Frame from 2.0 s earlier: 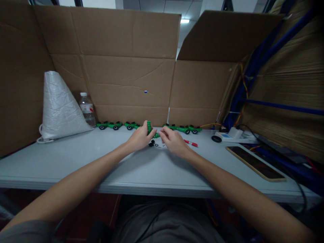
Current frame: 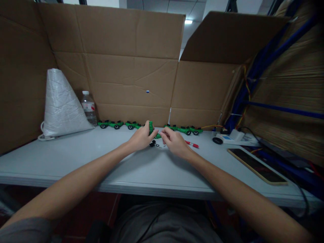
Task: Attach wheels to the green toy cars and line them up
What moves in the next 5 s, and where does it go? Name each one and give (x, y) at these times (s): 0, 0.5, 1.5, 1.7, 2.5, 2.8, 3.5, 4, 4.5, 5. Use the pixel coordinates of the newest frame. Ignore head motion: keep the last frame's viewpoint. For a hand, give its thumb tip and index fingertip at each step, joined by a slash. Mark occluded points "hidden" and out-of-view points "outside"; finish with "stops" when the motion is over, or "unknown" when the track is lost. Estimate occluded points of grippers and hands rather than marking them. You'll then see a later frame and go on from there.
right hand: (161, 134)/(162, 138) (161, 135)/(162, 140) (163, 131)/(163, 136) (162, 131)/(162, 134) (162, 132)/(160, 130) (162, 132)/(160, 130) (161, 133)/(161, 132) (161, 133)/(161, 133) stops

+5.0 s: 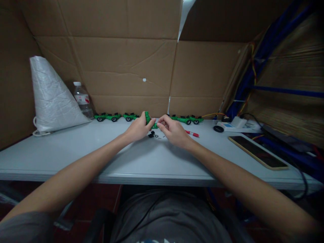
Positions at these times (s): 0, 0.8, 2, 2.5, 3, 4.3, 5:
green toy car: (149, 120) (149, 120) (149, 121) (150, 121) (152, 127) (150, 120) (150, 119)

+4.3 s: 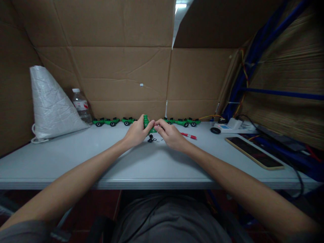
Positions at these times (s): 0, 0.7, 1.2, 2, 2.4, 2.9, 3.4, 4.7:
left hand: (154, 123)/(148, 126) (154, 122)/(149, 125) (156, 121)/(150, 125) (155, 120)/(149, 124) (152, 121)/(148, 121) (150, 115)/(146, 121) (151, 114)/(148, 125) (156, 122)/(153, 122)
right hand: (155, 127)/(154, 130) (156, 127)/(154, 129) (158, 122)/(157, 126) (160, 121)/(158, 121) (162, 121)/(161, 124) (158, 134)/(156, 136) (157, 135)/(157, 138) (157, 127)/(157, 128)

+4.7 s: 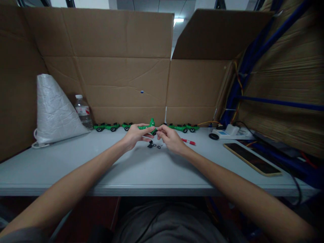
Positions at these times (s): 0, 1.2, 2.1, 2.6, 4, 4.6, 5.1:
green toy car: (149, 128) (145, 127) (144, 126) (144, 127) (145, 128) (146, 130) (146, 134)
red screwdriver: (189, 142) (189, 142) (189, 142) hidden (160, 131) (159, 135) hidden
left hand: (156, 128)/(153, 128) (151, 121)/(147, 131) (149, 121)/(147, 129) (149, 121)/(147, 129) (149, 121)/(148, 131) (153, 123)/(148, 134) (155, 126)/(147, 137)
right hand: (157, 133)/(157, 134) (169, 132)/(170, 133) (163, 135)/(166, 135) (178, 133)/(175, 131) (158, 132)/(159, 132) (155, 136)/(159, 139) (154, 138)/(159, 141)

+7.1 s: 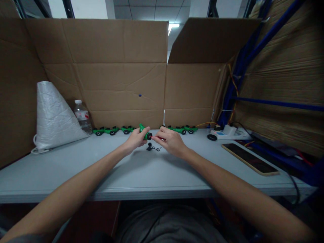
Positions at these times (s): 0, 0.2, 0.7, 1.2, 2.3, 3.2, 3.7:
red screwdriver: (161, 138) (161, 139) (162, 139) (161, 139) (156, 133) (157, 133) (156, 137)

